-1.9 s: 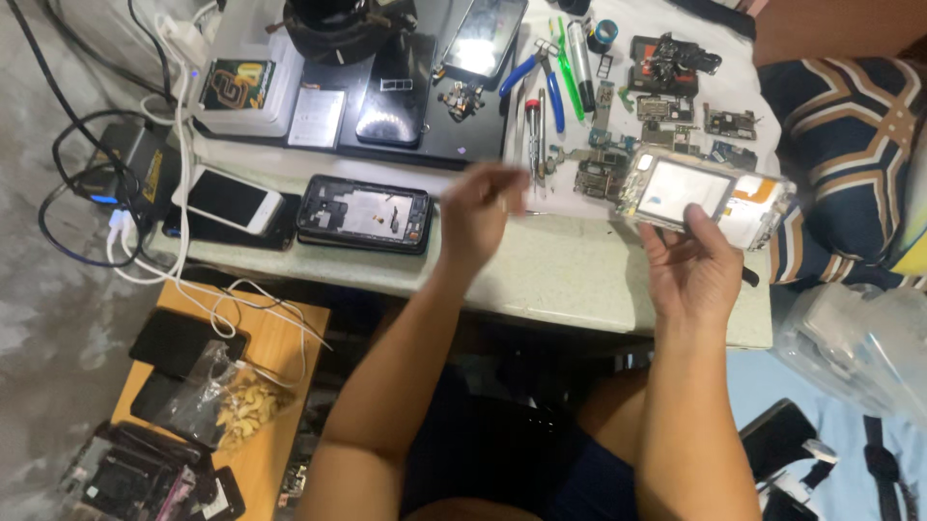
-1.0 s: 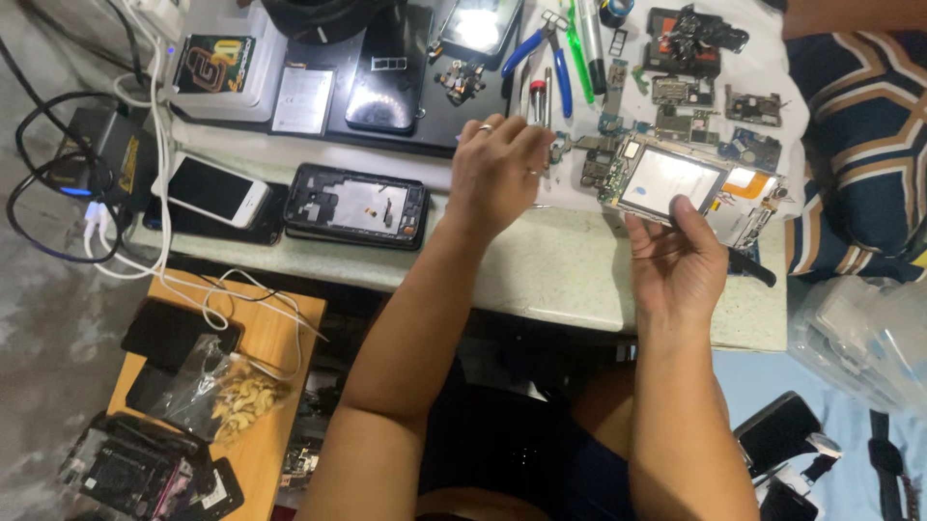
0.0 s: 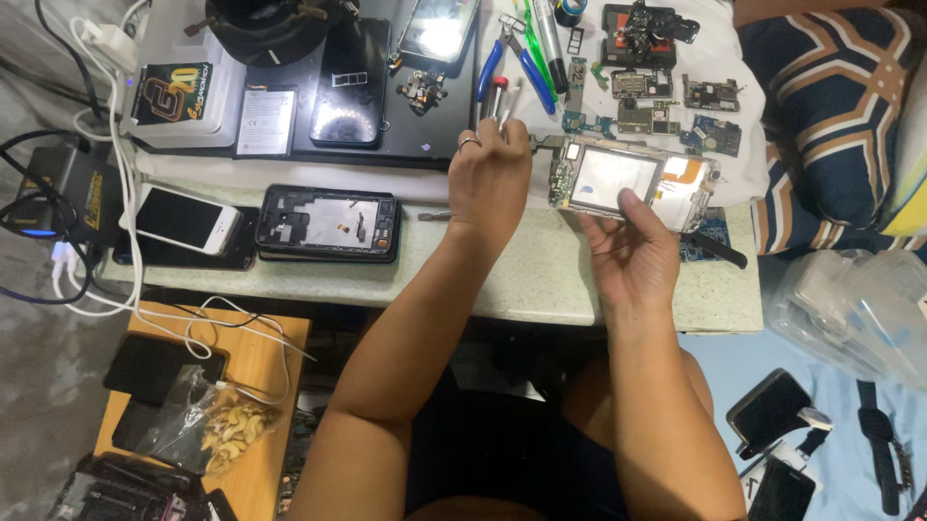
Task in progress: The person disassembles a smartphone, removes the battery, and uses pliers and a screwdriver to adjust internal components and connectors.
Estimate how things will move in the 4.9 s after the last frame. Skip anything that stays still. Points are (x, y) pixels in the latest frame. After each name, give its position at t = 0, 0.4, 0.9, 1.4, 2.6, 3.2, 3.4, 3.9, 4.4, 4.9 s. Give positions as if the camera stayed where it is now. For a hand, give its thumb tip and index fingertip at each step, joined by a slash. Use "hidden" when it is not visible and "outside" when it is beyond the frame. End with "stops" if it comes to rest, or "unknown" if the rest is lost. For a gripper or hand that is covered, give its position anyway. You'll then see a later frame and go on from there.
opened smartphone chassis: (633, 185) (632, 186) (613, 189) (585, 203) (568, 210) stops
white phone battery with black edges: (613, 181) (612, 183) (593, 194) (568, 223) (558, 230) stops
straight metal tweezers: (511, 106) (516, 101) (472, 105) (473, 218) (496, 237) (492, 227) stops
left hand: (503, 154)/(504, 137) (506, 131)/(507, 107) (461, 140)/(463, 101) (507, 246)/(500, 221) (537, 252)/(525, 238) (533, 244)/(522, 228) stops
right hand: (626, 195)/(632, 173) (625, 198)/(627, 174) (609, 202)/(618, 166) (583, 204)/(607, 160) (561, 213)/(577, 161) stops

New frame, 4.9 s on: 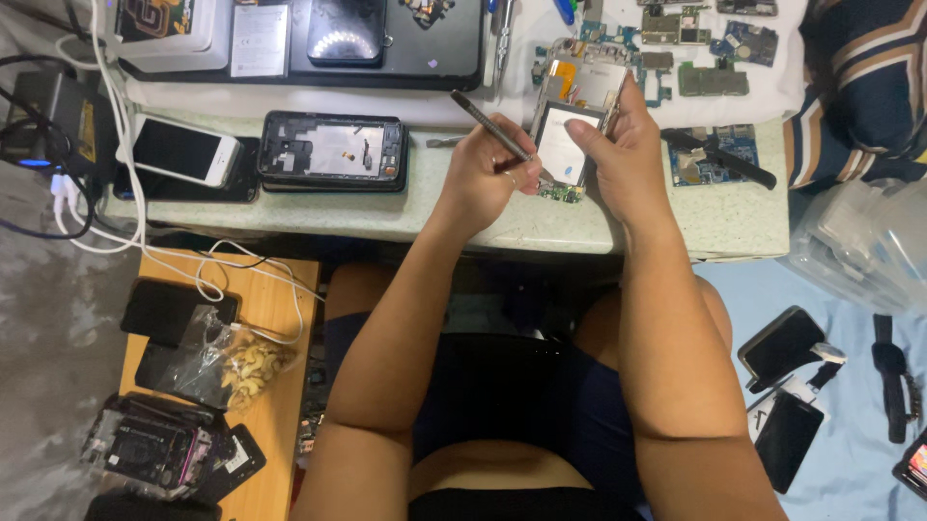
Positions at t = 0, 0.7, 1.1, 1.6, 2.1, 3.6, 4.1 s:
opened smartphone chassis: (575, 122) (578, 115) (659, 111) (645, 114) (640, 114) (631, 113) (618, 121)
white phone battery with black edges: (565, 146) (567, 140) (644, 133) (633, 134) (629, 137) (617, 138) (603, 142)
straight metal tweezers: (495, 132) (482, 121) (516, 12) outside (558, 26) stops
curved-tip silver tweezers: (500, 51) (500, 51) (497, 44) (494, 36) (491, 28) (496, 16) (501, 89)
left hand: (538, 163)/(527, 149) (526, 157)/(514, 137) (504, 65)/(505, 11) (514, 25)/(514, 34) (488, 67)/(482, 82) (496, 43)/(494, 38) (503, 74)/(525, 23)
right hand: (567, 124)/(592, 62) (570, 123)/(593, 60) (677, 100)/(698, 52) (661, 103)/(683, 53) (654, 107)/(677, 56) (644, 105)/(667, 54) (625, 107)/(658, 55)

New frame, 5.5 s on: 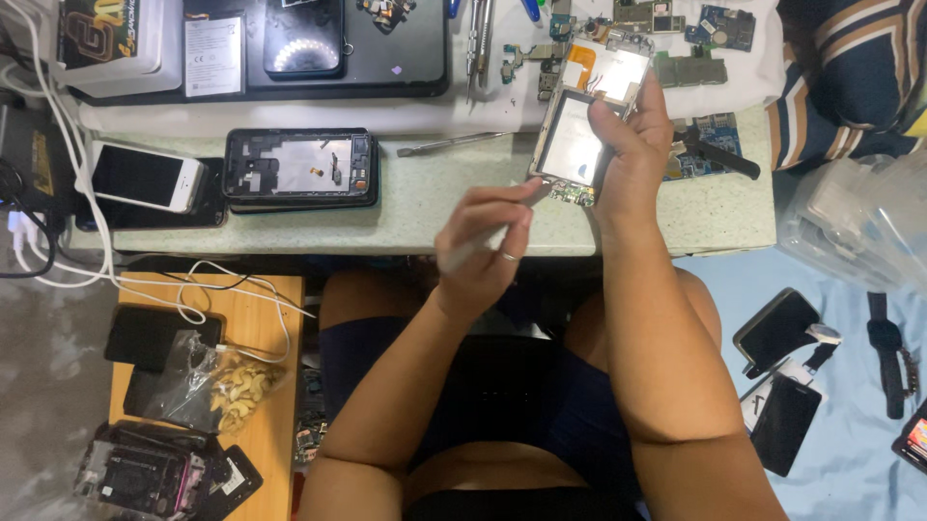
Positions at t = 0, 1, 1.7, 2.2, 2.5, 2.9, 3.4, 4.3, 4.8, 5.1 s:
opened smartphone chassis: (588, 119) (587, 120) (584, 122) (583, 123) (585, 122) (585, 123) (588, 123) (589, 123) (596, 102) (610, 90)
white phone battery with black edges: (574, 142) (573, 143) (569, 147) (570, 146) (570, 145) (571, 147) (574, 145) (575, 145) (583, 127) (592, 119)
curved-tip silver tweezers: (490, 234) (502, 245) (500, 249) (507, 254) (509, 260) (506, 253) (496, 238) (432, 189) (409, 115) (400, 111)
left hand: (522, 215)/(523, 208) (539, 221)/(532, 215) (542, 226)/(537, 229) (538, 223)/(538, 221) (541, 228)/(540, 225) (541, 223)/(540, 223) (538, 211)/(529, 205) (495, 168)/(483, 160) (462, 108)/(447, 99) (447, 105)/(436, 92)
right hand: (596, 107)/(622, 51) (595, 108)/(617, 54) (589, 114)/(615, 56) (589, 116)/(616, 57) (591, 113)/(615, 54) (590, 113)/(615, 56) (594, 113)/(622, 55) (596, 110)/(622, 56) (611, 96)/(631, 58) (646, 82)/(632, 57)

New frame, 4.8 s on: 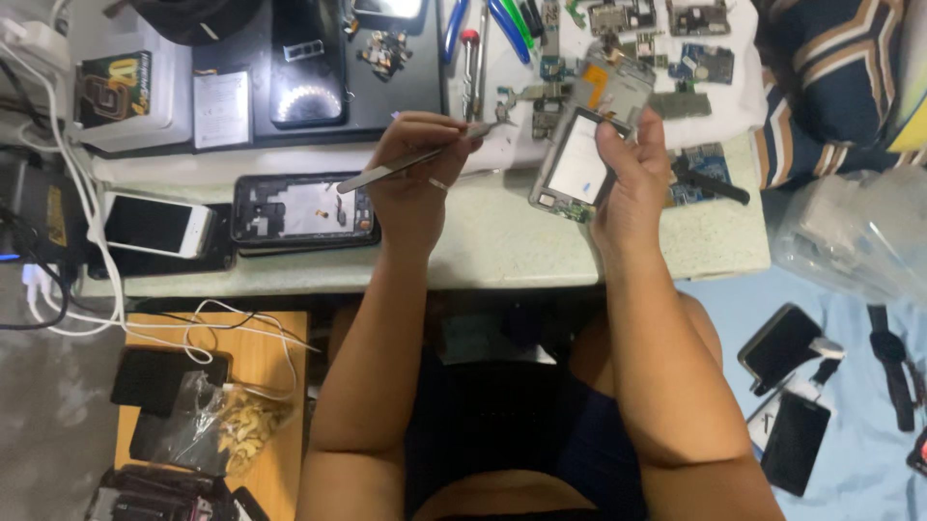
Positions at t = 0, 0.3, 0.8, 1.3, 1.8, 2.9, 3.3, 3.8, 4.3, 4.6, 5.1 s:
opened smartphone chassis: (591, 137) (603, 126) (584, 131) (575, 131) (581, 128) (602, 148) (576, 186) (573, 183) (654, 131) (625, 144) (580, 154)
white phone battery with black edges: (579, 161) (587, 153) (569, 148) (561, 150) (568, 149) (585, 171) (563, 207) (561, 204) (632, 158) (605, 168) (562, 174)
curved-tip silver tweezers: (416, 158) (406, 152) (399, 152) (390, 158) (398, 125) (423, 131) (444, 56) (446, 65) (449, 74) stops
thin metal pry tool: (468, 174) (468, 174) (468, 174) (468, 174) (468, 174) (468, 174) (468, 174) (468, 174) (468, 174) (477, 172) (427, 176)
left hand: (466, 150)/(451, 142) (451, 147)/(441, 135) (443, 141)/(435, 131) (435, 139)/(427, 132) (428, 137)/(411, 102) (435, 145)/(418, 103) (440, 98)/(439, 83) (454, 45)/(458, 46) (454, 100)/(462, 105) (459, 183)/(459, 187) (438, 182)/(436, 160)
right hand: (605, 132)/(621, 97) (637, 119)/(623, 96) (622, 132)/(609, 95) (615, 165)/(597, 102) (622, 150)/(604, 94) (620, 165)/(622, 113) (597, 195)/(591, 158) (592, 184)/(584, 155) (687, 144)/(690, 96) (658, 142)/(660, 111) (608, 151)/(605, 125)

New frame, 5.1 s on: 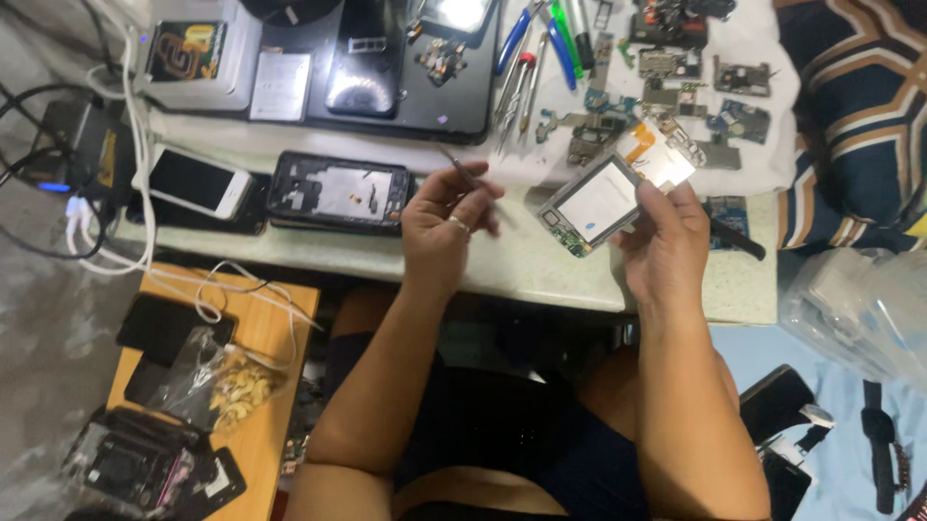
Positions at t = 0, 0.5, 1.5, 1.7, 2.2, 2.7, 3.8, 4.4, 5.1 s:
opened smartphone chassis: (618, 187) (598, 192) (602, 194) (600, 194) (601, 198) (591, 203) (585, 210) (578, 213) (572, 195)
white phone battery with black edges: (598, 203) (575, 211) (580, 213) (576, 216) (578, 216) (569, 220) (566, 226) (561, 235) (546, 217)
thin metal pry tool: (475, 185) (469, 207) (539, 268) (518, 261) (546, 228) (529, 146) (523, 139) (519, 146) (503, 143)
left hand: (480, 192)/(482, 171) (484, 205)/(469, 195) (535, 258)/(544, 259) (533, 252)/(535, 245) (561, 212)/(554, 201) (537, 149)/(529, 137) (530, 143)/(528, 133) (521, 138)/(521, 133) (509, 138)/(504, 126)
right hand: (648, 188)/(647, 163) (623, 192)/(620, 164) (623, 196)/(623, 166) (620, 202)/(624, 168) (616, 203)/(621, 169) (612, 203)/(617, 167) (608, 206)/(609, 172) (600, 209)/(599, 178) (572, 222)/(598, 168)

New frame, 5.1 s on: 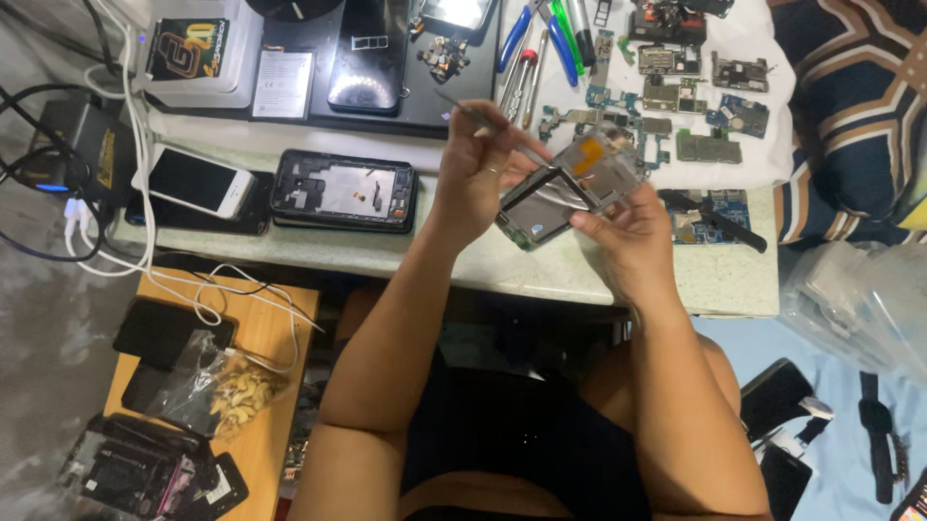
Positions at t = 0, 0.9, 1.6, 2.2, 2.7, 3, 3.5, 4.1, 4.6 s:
opened smartphone chassis: (571, 187) (583, 196) (556, 188) (549, 188) stops
white phone battery with black edges: (545, 208) hidden (532, 205) (522, 206) (527, 204) (531, 203) (523, 204) stops
thin metal pry tool: (500, 132) (559, 183) (502, 181) (482, 190) (478, 189) (487, 192) (506, 147) (505, 138) (491, 172)
left hand: (507, 129)/(502, 116) (568, 192)/(569, 181) (524, 188)/(521, 171) (481, 192)/(489, 180) (492, 209)/(494, 192) (497, 210)/(504, 199) (513, 172)/(510, 155) (509, 134)/(506, 121) (494, 191)/(502, 167)
right hand: (571, 213)/(597, 159) (565, 217)/(583, 197) (553, 220)/(572, 189) (540, 218)/(570, 195) stops

